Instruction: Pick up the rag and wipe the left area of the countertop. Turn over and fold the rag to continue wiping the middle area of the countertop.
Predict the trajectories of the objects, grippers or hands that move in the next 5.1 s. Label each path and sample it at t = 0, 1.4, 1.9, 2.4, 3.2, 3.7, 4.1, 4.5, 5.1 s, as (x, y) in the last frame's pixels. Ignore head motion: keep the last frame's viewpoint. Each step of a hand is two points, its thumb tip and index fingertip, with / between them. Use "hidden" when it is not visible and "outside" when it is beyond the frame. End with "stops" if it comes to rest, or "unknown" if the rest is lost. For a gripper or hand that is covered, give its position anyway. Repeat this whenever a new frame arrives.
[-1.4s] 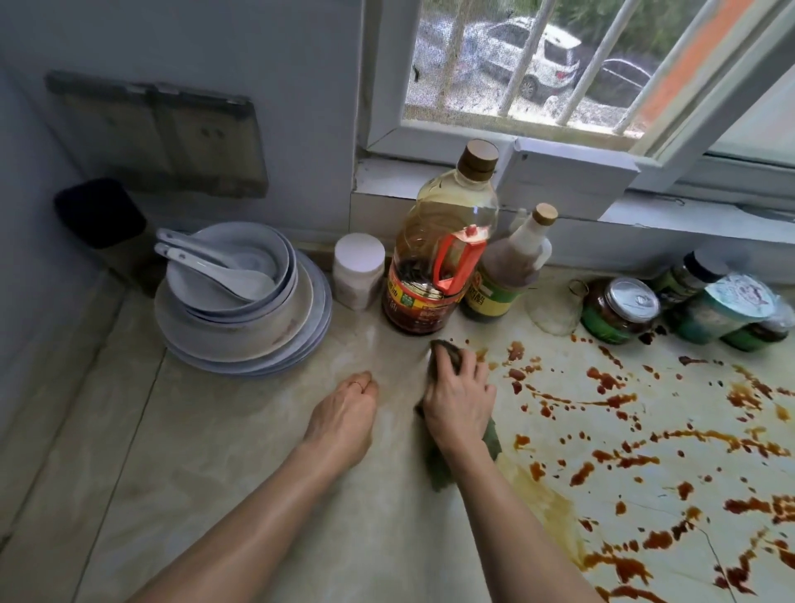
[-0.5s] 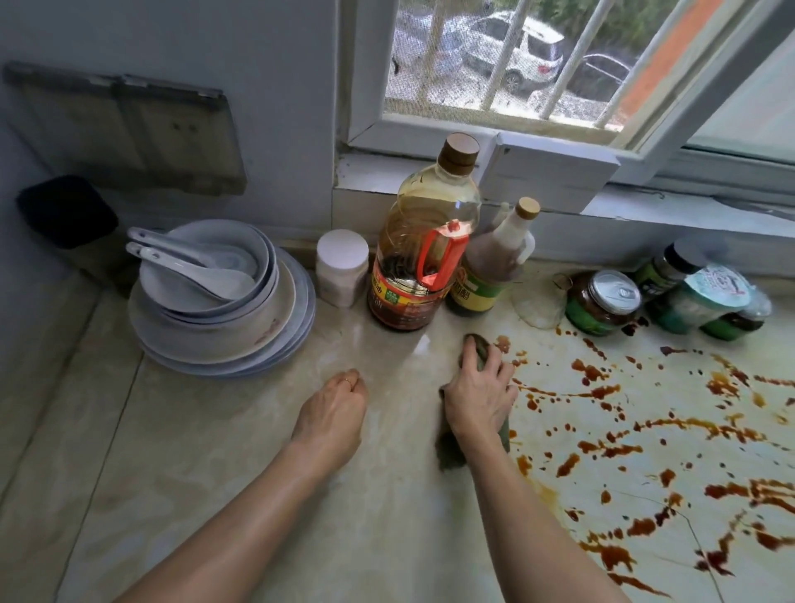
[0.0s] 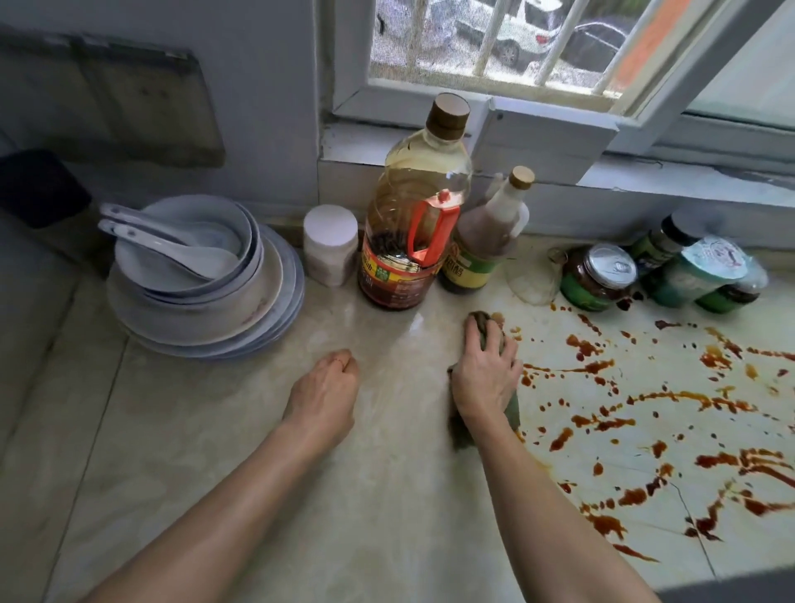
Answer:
green cleaning rag: (482, 385) (531, 476) (542, 519) (579, 454) (501, 464) (507, 420) (485, 399) (503, 394) (513, 445)
left hand: (333, 391)/(353, 356) (334, 394)/(351, 343) (392, 447)/(405, 386) (511, 433)/(500, 385) (509, 397)/(526, 401) (494, 365)/(511, 344) (458, 339)/(471, 342) (455, 376)/(467, 349) (493, 394)/(489, 413)
right hand: (468, 358)/(478, 316) (486, 462)/(482, 414) (503, 537)/(480, 483) (579, 441)/(582, 379) (547, 382)/(545, 366) (558, 382)/(529, 388) (542, 368)/(511, 357) (547, 387)/(543, 336) (562, 344)/(550, 342)

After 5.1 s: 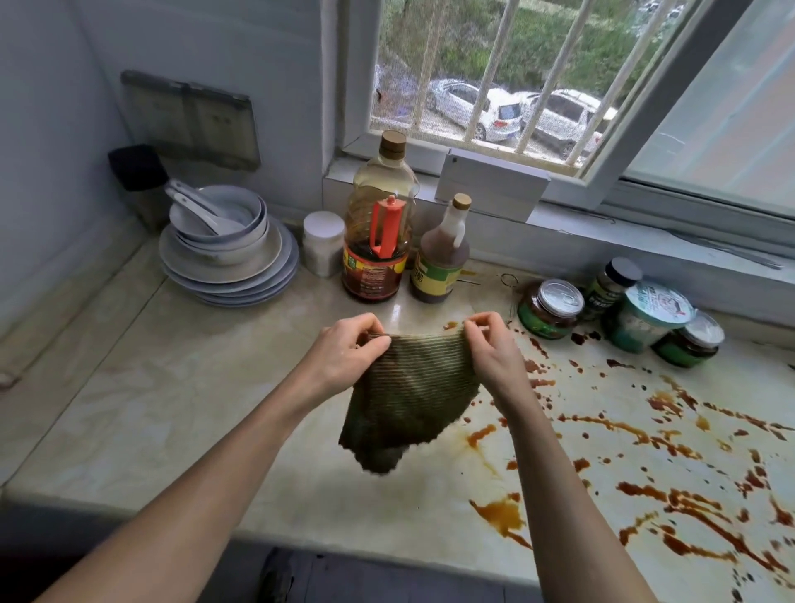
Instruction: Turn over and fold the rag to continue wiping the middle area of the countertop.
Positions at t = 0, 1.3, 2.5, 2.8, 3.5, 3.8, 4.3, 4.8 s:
green cleaning rag: (407, 389) (394, 361) (405, 368) (412, 368) (444, 358) (376, 431) (403, 441) (390, 416)
left hand: (390, 335)/(385, 349) (342, 341)/(347, 337) (365, 327)/(345, 339) (357, 338)/(353, 334) (389, 337)/(416, 336) (322, 338)/(335, 335) (321, 360)/(332, 354) (318, 377)/(331, 367)
right hand: (464, 322)/(460, 323) (437, 331)/(435, 320) (459, 352)/(465, 361) (485, 354)/(479, 363) (454, 340)/(446, 329) (401, 459)/(372, 443) (356, 438)/(368, 401) (355, 410)/(358, 373)

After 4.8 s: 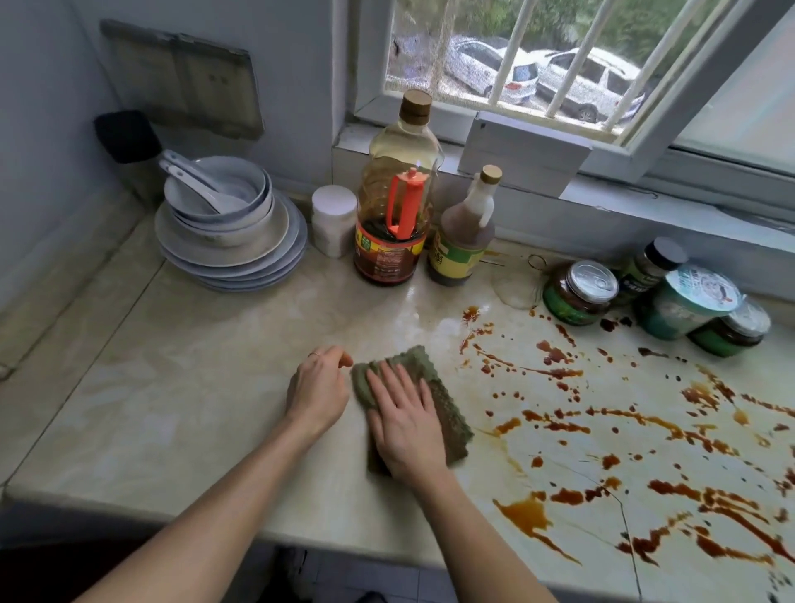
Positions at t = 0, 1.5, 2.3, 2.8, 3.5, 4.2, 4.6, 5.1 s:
green cleaning rag: (411, 413) (399, 441) (450, 446) (512, 497) (522, 504) (507, 461) (551, 464) (524, 448)
left hand: (334, 371)/(347, 360) (342, 376)/(360, 361) (319, 405)/(337, 363) (339, 413)/(351, 367) (392, 433)/(403, 389) (400, 436)/(406, 397) (403, 414)/(404, 401) (414, 360)/(421, 343)
right hand: (373, 406)/(376, 367) (352, 441)/(350, 408) (413, 422)/(430, 388) (470, 483)/(471, 441) (483, 500)/(477, 469) (463, 458)/(467, 412) (520, 439)/(530, 407) (486, 431)/(499, 398)

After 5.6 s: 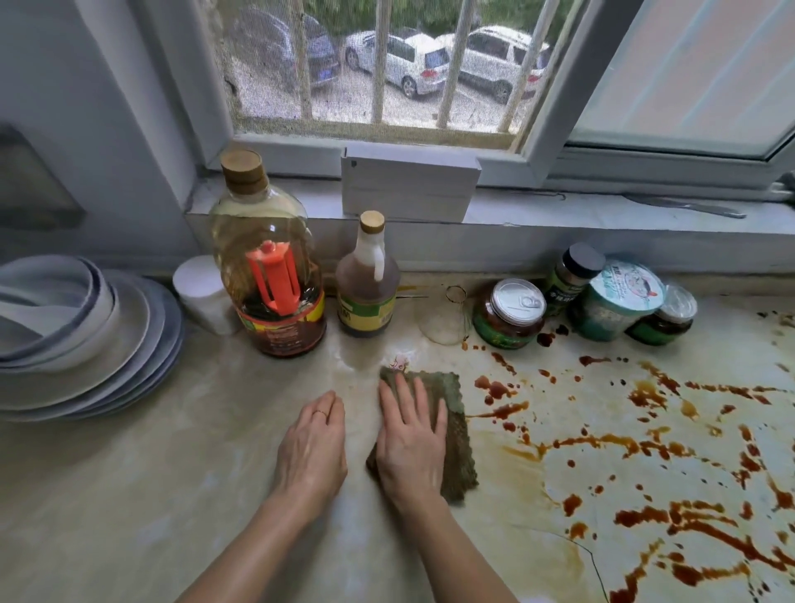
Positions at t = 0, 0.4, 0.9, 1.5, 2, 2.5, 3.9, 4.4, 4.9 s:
green cleaning rag: (425, 433) (406, 435) (454, 422) (470, 415) (471, 401) (481, 391) (541, 430) (546, 440) (556, 449)
left hand: (336, 428)/(340, 382) (340, 431)/(341, 378) (322, 426)/(334, 378) (334, 430)/(339, 393) (371, 424)/(368, 389) (418, 404)/(422, 357) (413, 409)/(419, 358) (412, 410)/(419, 359) (411, 416)/(418, 360)
right hand: (387, 420)/(387, 380) (370, 427)/(365, 391) (422, 397)/(446, 363) (445, 397)/(451, 356) (445, 385)/(451, 349) (459, 372)/(470, 347) (523, 412)/(522, 371) (520, 421)/(512, 381) (531, 432)/(522, 390)

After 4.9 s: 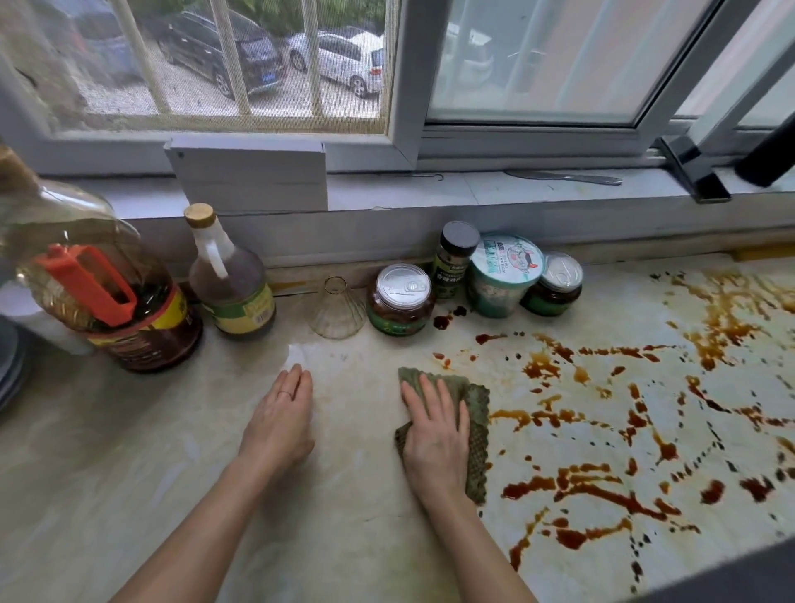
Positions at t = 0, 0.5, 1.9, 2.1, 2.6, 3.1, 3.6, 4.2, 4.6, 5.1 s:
green cleaning rag: (443, 433) (433, 485) (442, 564) (479, 558) (501, 573) (529, 556) (576, 521) (573, 516) (502, 473) (462, 462)
left hand: (296, 418)/(302, 358) (287, 439)/(297, 378) (336, 526)/(341, 457) (337, 539)/(339, 469) (339, 549)/(340, 471) (341, 547)/(338, 470) (348, 549)/(339, 472) (353, 547)/(340, 471) (353, 528)/(354, 503) (372, 465)/(371, 415)
right hand: (419, 418)/(410, 377) (405, 467)/(392, 424) (403, 570)/(378, 520) (451, 578)/(419, 541) (477, 592)/(442, 569) (493, 560)/(470, 532) (547, 516)/(524, 483) (540, 518)/(527, 474) (473, 471)/(452, 432) (428, 463)/(406, 431)

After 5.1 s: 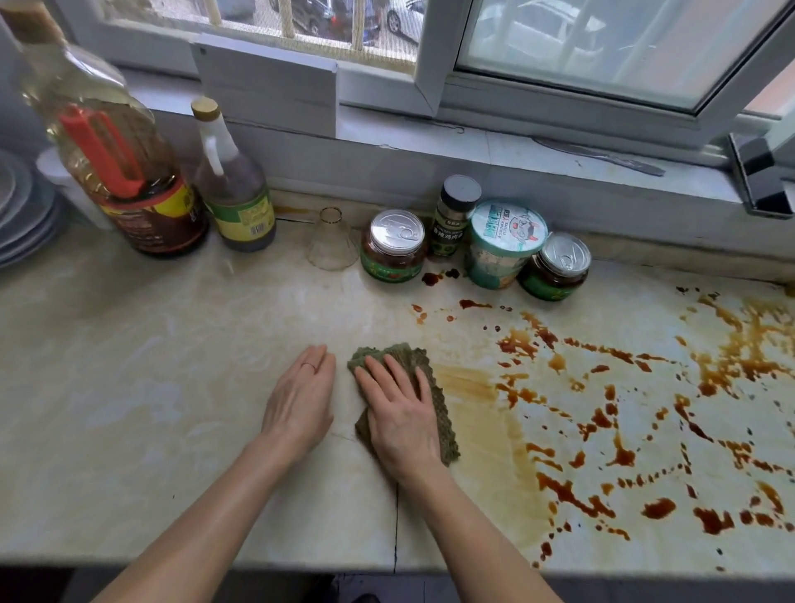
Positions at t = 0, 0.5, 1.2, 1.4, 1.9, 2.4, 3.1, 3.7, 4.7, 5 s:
green cleaning rag: (404, 404) (418, 370) (442, 311) (442, 313) (446, 323) (456, 308) (467, 319) (491, 326) (457, 380) (454, 337)
left hand: (318, 381)/(331, 339) (332, 355)/(346, 311) (363, 318)/(381, 273) (364, 318)/(381, 272) (365, 318)/(381, 274) (367, 323)/(382, 276) (365, 322)/(382, 275) (367, 319)/(384, 272) (372, 325)/(383, 279) (375, 326)/(382, 281)
right hand: (371, 396)/(360, 362) (393, 359)/(386, 322) (442, 285)/(441, 263) (430, 292)/(431, 263) (430, 310)/(424, 279) (451, 287)/(448, 265) (452, 307)/(445, 290) (477, 313)/(484, 292) (429, 374)/(423, 339) (433, 321)/(433, 289)

